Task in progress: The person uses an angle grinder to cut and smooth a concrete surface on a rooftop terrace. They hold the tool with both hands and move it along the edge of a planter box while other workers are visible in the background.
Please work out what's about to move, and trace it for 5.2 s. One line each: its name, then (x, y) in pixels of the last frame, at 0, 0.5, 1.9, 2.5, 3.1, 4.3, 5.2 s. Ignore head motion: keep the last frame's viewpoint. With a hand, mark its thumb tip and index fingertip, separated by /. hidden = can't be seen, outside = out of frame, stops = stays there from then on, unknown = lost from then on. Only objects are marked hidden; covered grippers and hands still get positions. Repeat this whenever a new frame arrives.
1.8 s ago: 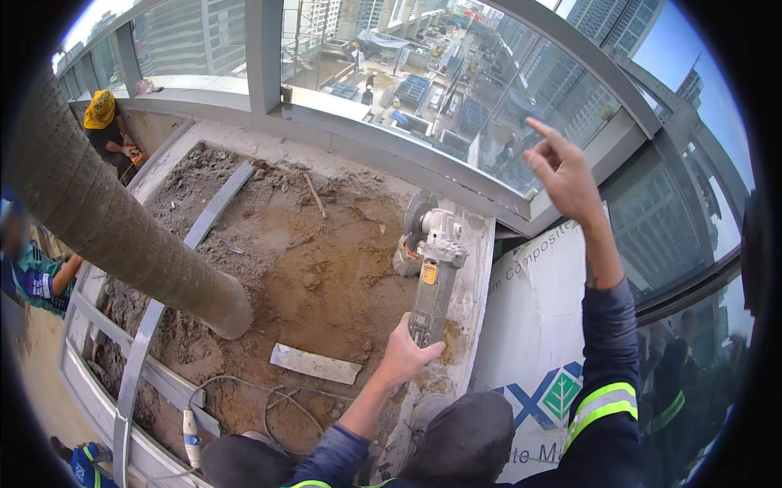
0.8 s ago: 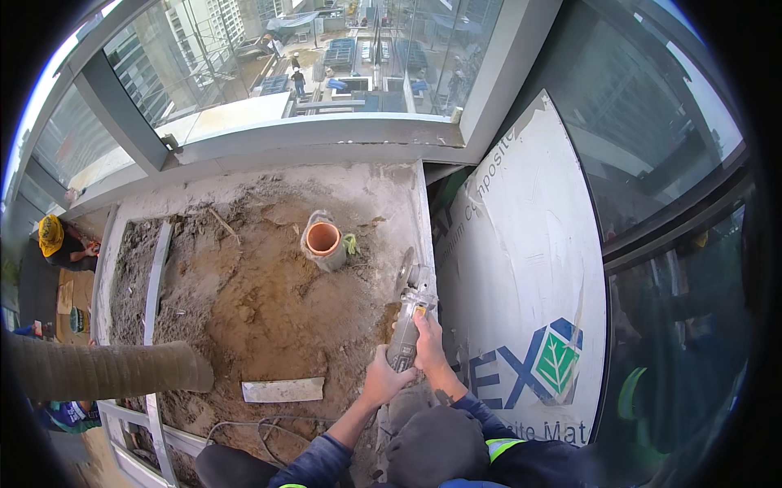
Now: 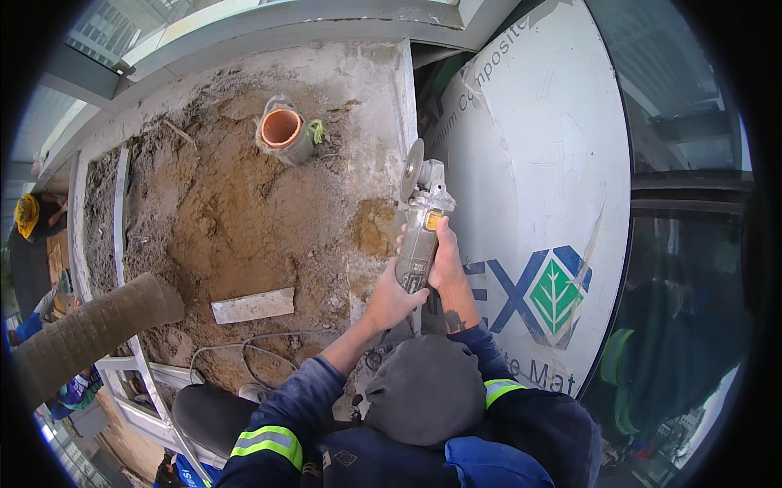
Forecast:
grey corded angle grinder: (422, 220) (456, 211) (446, 179) (442, 178) (449, 187) (446, 190) (438, 179)
left hand: (428, 290)/(414, 266) (473, 285)/(463, 262) (481, 242)/(480, 226) (482, 235)/(479, 221) (486, 248)/(483, 233) (484, 247)/(481, 230) (476, 230)/(471, 213)
right hand: (443, 219)/(413, 222) (443, 235)/(451, 225) (439, 202)/(446, 193) (438, 199)/(443, 190) (446, 211)/(451, 202) (441, 211)/(447, 203) (431, 194)/(438, 190)

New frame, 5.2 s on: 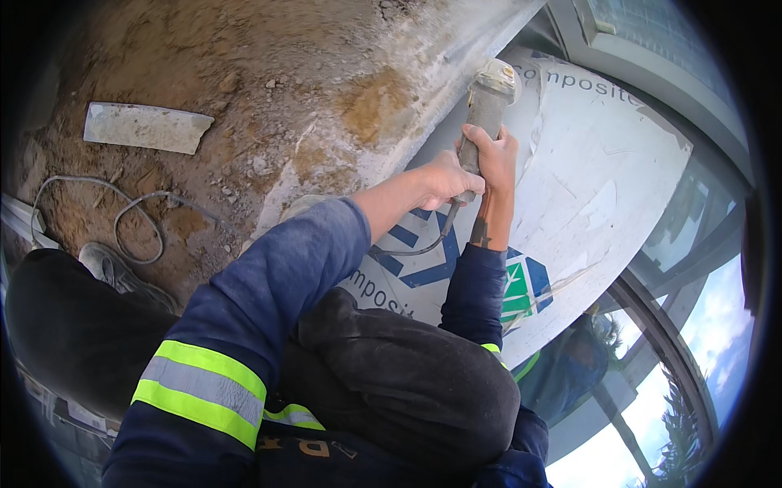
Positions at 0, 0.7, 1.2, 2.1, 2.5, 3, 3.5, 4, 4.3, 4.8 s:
grey corded angle grinder: (484, 118) (484, 131) (482, 118) (482, 126) (482, 133) (480, 133) (478, 131) (477, 134) (476, 124) (475, 141)
left hand: (483, 192)/(478, 168) (479, 205)/(477, 188) (480, 191)/(476, 171) (478, 197)/(473, 173) (477, 206)/(473, 181) (476, 204)/(472, 182) (474, 202)/(471, 177) (472, 205)/(469, 184) (473, 197)/(470, 174) (469, 217)/(468, 195)
right hand: (470, 126)/(472, 126) (468, 141)/(468, 141) (467, 127)/(469, 125) (467, 132)/(468, 132) (465, 143)/(467, 140) (465, 139)/(466, 138) (463, 139)/(465, 136) (461, 143)/(463, 140) (461, 132)/(462, 131) (459, 155)/(460, 151)

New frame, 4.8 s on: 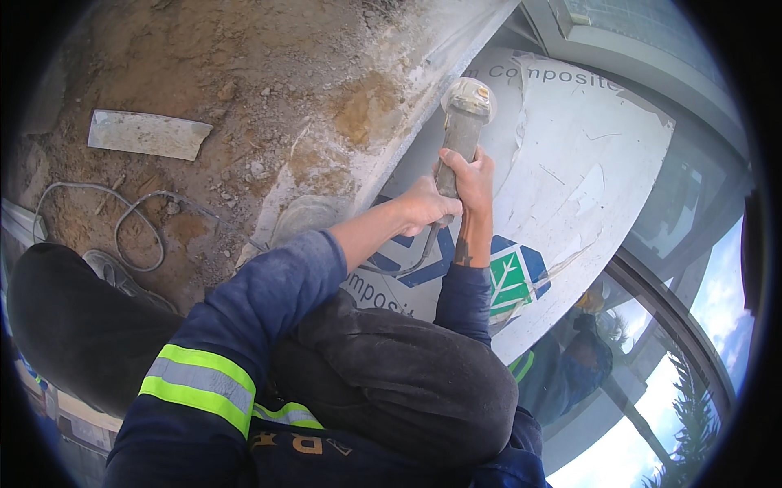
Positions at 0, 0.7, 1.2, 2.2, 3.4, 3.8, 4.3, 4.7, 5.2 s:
left hand: (461, 211)/(459, 191) (461, 208)/(458, 186) (459, 204)/(455, 185) (455, 212)/(454, 192) (453, 214)/(452, 191) (453, 200)/(450, 177) (451, 223)/(450, 199) stops
right hand: (447, 151)/(448, 148) (445, 150)/(449, 148) (444, 146)/(446, 143) (442, 152)/(444, 149) (438, 156)/(442, 149) (436, 140)/(439, 137) (437, 165)/(440, 159) (434, 152)/(438, 145) (434, 159)/(438, 152)

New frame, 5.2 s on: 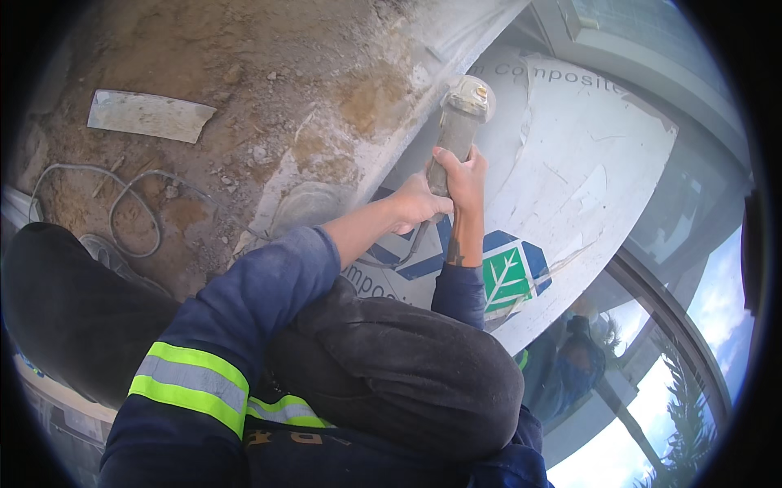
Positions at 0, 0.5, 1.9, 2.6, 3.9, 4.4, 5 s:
right hand: (437, 149)/(441, 143) (435, 153)/(439, 146) (434, 146)/(437, 141) (435, 165)/(439, 159) (434, 162)/(439, 154) (432, 151)/(435, 144) (432, 157)/(435, 151)

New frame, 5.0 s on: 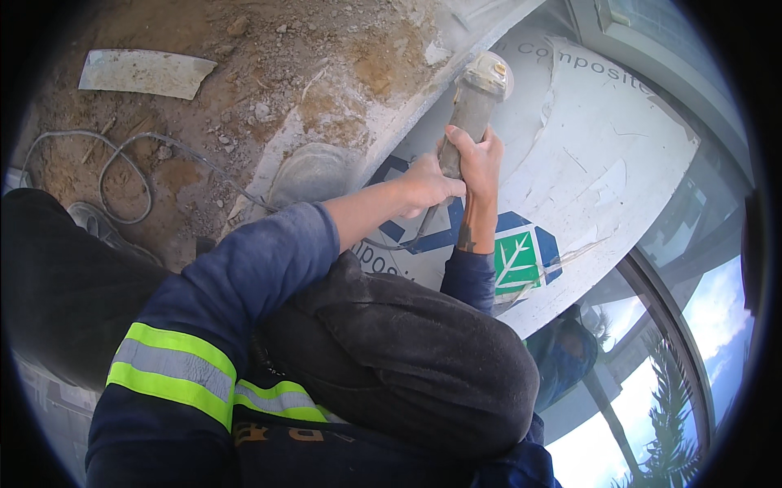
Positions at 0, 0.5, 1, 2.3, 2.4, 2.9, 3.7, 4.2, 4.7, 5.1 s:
grey corded angle grinder: (470, 115) (470, 118) (471, 116) (470, 114) (469, 117) (469, 124) (469, 124) (465, 129) (464, 119) (464, 134)
left hand: (463, 192)/(463, 167) (463, 195)/(462, 167) (465, 191)/(465, 165) (467, 191)/(466, 168) (467, 194)/(465, 171) (466, 201)/(463, 173) (466, 203)/(461, 175) (465, 205)/(461, 175) (464, 197)/(461, 169) (463, 214)/(460, 185)
right hand: (452, 128)/(455, 122) (451, 131)/(455, 124) (450, 130)/(455, 123) (453, 126)/(455, 123) (452, 130)/(454, 126) (451, 141)/(454, 133) (450, 144)/(453, 134) (448, 146)/(453, 138) (447, 136)/(450, 131) (447, 154)/(451, 147)

